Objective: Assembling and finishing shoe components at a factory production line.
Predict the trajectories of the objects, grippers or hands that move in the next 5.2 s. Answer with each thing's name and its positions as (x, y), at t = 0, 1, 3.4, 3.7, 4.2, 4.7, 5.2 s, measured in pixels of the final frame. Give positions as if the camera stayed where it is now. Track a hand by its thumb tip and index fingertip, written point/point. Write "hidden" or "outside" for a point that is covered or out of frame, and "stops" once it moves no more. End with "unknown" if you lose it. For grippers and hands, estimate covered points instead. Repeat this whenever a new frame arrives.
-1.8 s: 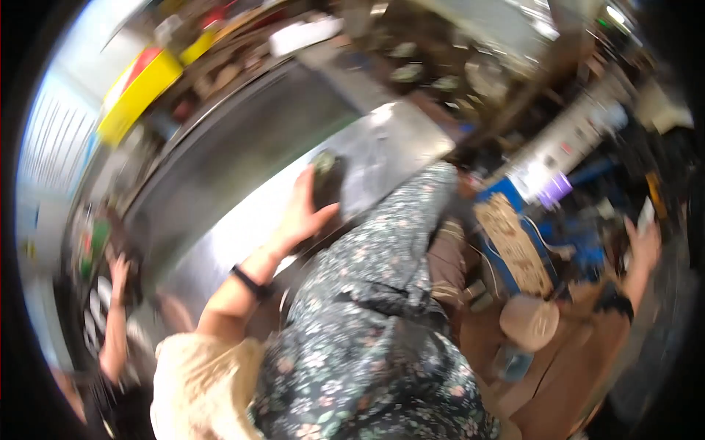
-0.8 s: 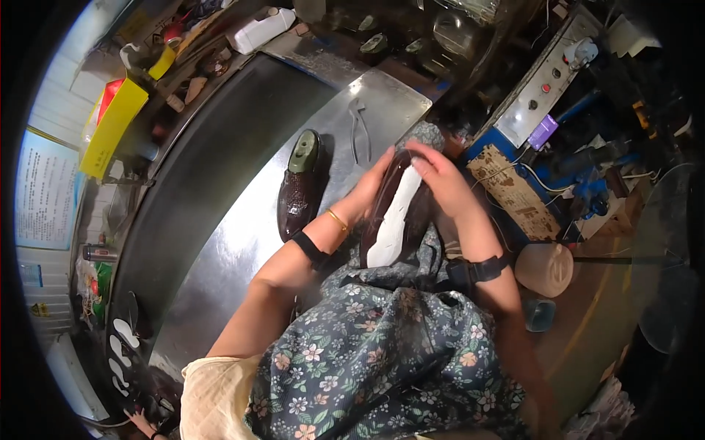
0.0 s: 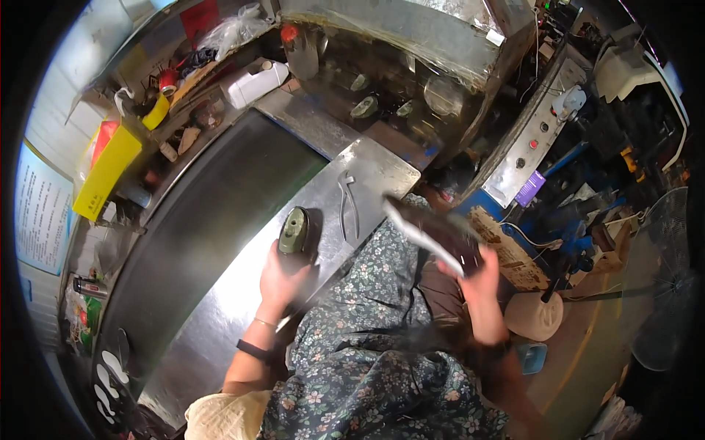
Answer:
dark brown leather shoe on a green last with white insole: (294, 249) (426, 138) stops
dark brown leather shoe on a green last with white insole: (433, 235) (630, 210) hidden hidden (641, 197) (642, 183) (652, 189)
left hand: (309, 268)/(275, 241) (362, 291)/(364, 279) (257, 301)/(251, 299) (228, 316)/(207, 311) (394, 310)/(401, 279) (392, 305)/(393, 276) (392, 302)/(395, 274)
right hand: (481, 243)/(461, 232) (616, 236)/(637, 216) (618, 177)/(625, 159) (459, 268)/(465, 252) (466, 280)/(465, 261) (627, 188)/(643, 180) (626, 188)/(641, 179)

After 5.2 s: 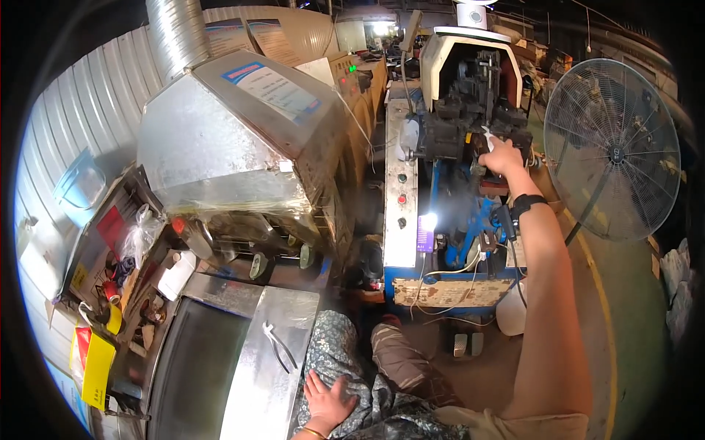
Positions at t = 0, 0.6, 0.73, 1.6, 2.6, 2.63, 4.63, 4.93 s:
dark brown leather shoe on a green last with white insole: (310, 260) (310, 260) (310, 260) (304, 267) (335, 370) (337, 374) (328, 392) (328, 387)
dark brown leather shoe on a green last with white insole: (489, 146) (440, 228) (366, 293) outside hidden hidden hidden hidden
left hand: (356, 399)/(343, 378) (362, 396)/(344, 368) (332, 358)/(329, 337) (265, 423)/(257, 417) (278, 399)/(262, 383) (279, 383)/(277, 373) (299, 361)/(298, 377) (318, 396)/(302, 373)
right hand: (483, 162)/(493, 138) (454, 263)/(466, 232) (388, 340)/(400, 302) (300, 281)/(299, 272) (310, 330)/(304, 318) (311, 342)/(305, 330) (315, 381)/(334, 365) (320, 376)/(335, 364)

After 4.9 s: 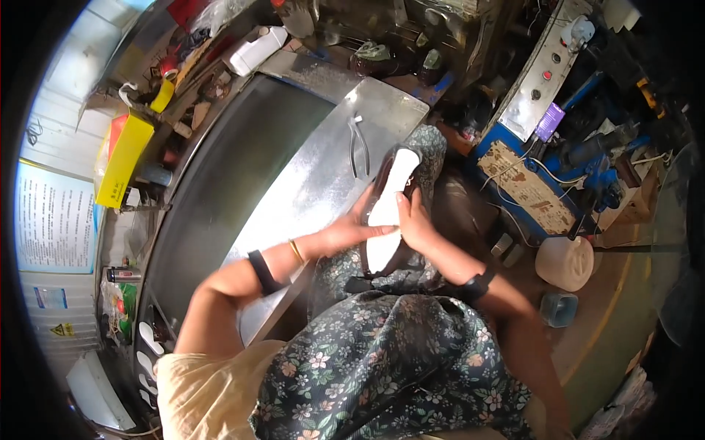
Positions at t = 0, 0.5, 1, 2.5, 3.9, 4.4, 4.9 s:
dark brown leather shoe on a green last with white insole: (389, 211) (394, 267) (408, 251) (423, 245) (421, 260) (428, 255) (391, 231)
metal lasting pliers: (358, 144) (357, 140) (478, 160) (438, 242) (454, 276) (459, 249) (429, 227)
left hand: (384, 217)/(375, 183) (400, 269)/(405, 237) (406, 254)/(408, 236) (419, 244)/(411, 237) (445, 245)/(430, 239) (430, 270)/(424, 232) (379, 248)/(381, 211)
right hand: (395, 195)/(412, 188) (350, 163)/(359, 146) (468, 187)/(464, 193) (448, 264)/(455, 260) (464, 304)/(467, 294) (462, 267)/(462, 278) (438, 244)/(445, 258)

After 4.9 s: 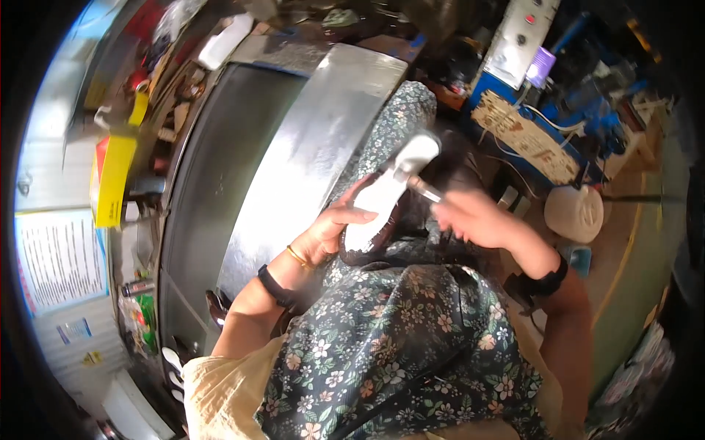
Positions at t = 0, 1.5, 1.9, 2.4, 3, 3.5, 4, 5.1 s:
dark brown leather shoe on a green last with white insole: (386, 198) (446, 219) (450, 218) (458, 219) (449, 217) (445, 210) (386, 225) hidden
metal lasting pliers: (424, 189) (468, 231) (465, 230) (476, 240) (485, 207) (446, 213) (350, 119) (328, 132)
left hand: (373, 217)/(374, 178) (430, 230)/(430, 203) (435, 231)/(429, 194) (457, 223)/(443, 193) (453, 226)/(445, 204) (419, 232)/(413, 205) (349, 242)/(356, 211) (377, 212)/(380, 197)
right hand: (435, 206)/(446, 220) (483, 258)/(475, 254) (480, 249)/(483, 241) (491, 265)/(492, 253) (496, 214)/(496, 226) (462, 226)/(468, 237) (357, 130)/(364, 124) (633, 99)/(652, 90)

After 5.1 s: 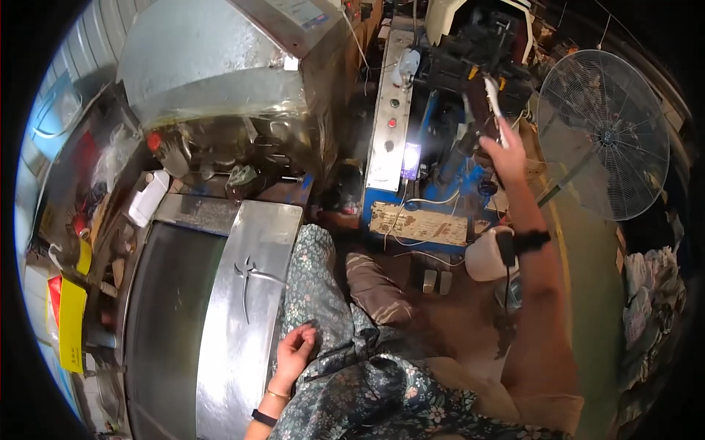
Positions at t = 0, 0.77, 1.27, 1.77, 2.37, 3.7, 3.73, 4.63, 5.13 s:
dark brown leather shoe on a green last with white insole: (486, 112) (494, 112) (468, 104) (476, 120) (486, 140) stops
dark brown leather shoe on a green last with white insole: hidden hidden hidden hidden (295, 293) (323, 311) (322, 309) (313, 307) (300, 310)
left hand: (311, 341)/(309, 329) (314, 327)/(312, 320) (293, 342)/(296, 339) outside (277, 335)/(274, 319) (311, 282)/(301, 267) (310, 281)/(301, 267) (273, 276)/(285, 282) (288, 301)/(270, 295)
right hand: (476, 144)/(491, 122) (475, 138)/(487, 114) (461, 115)/(466, 100) unknown

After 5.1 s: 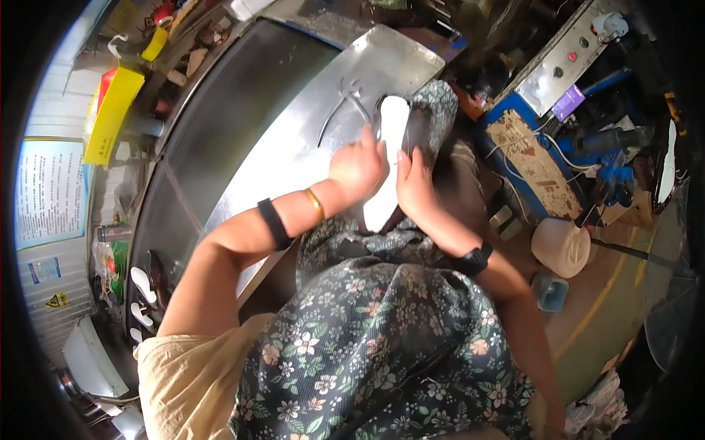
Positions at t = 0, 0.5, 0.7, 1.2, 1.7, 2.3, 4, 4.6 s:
dark brown leather shoe on a green last with white insole: (664, 165) (664, 165) (664, 165) (664, 165) (670, 159) (367, 129) (680, 149) (676, 150)
dark brown leather shoe on a green last with white insole: (389, 163) (405, 167) (394, 180) (378, 161) (333, 128) (444, 28) stops
left hand: (380, 147)/(364, 130) (400, 78)/(412, 96) (392, 96)/(388, 109) (372, 176)/(363, 149) (333, 201)/(333, 174) (354, 75)/(386, 73) (372, 184)/(376, 170) (392, 201)/(397, 189)
right hand: (399, 156)/(413, 147) (425, 79)/(420, 93) (400, 94)/(405, 96) (403, 69)/(379, 69) (663, 160)/(673, 157) (397, 192)/(420, 132) (654, 161)/(672, 147) (645, 153)/(663, 140)

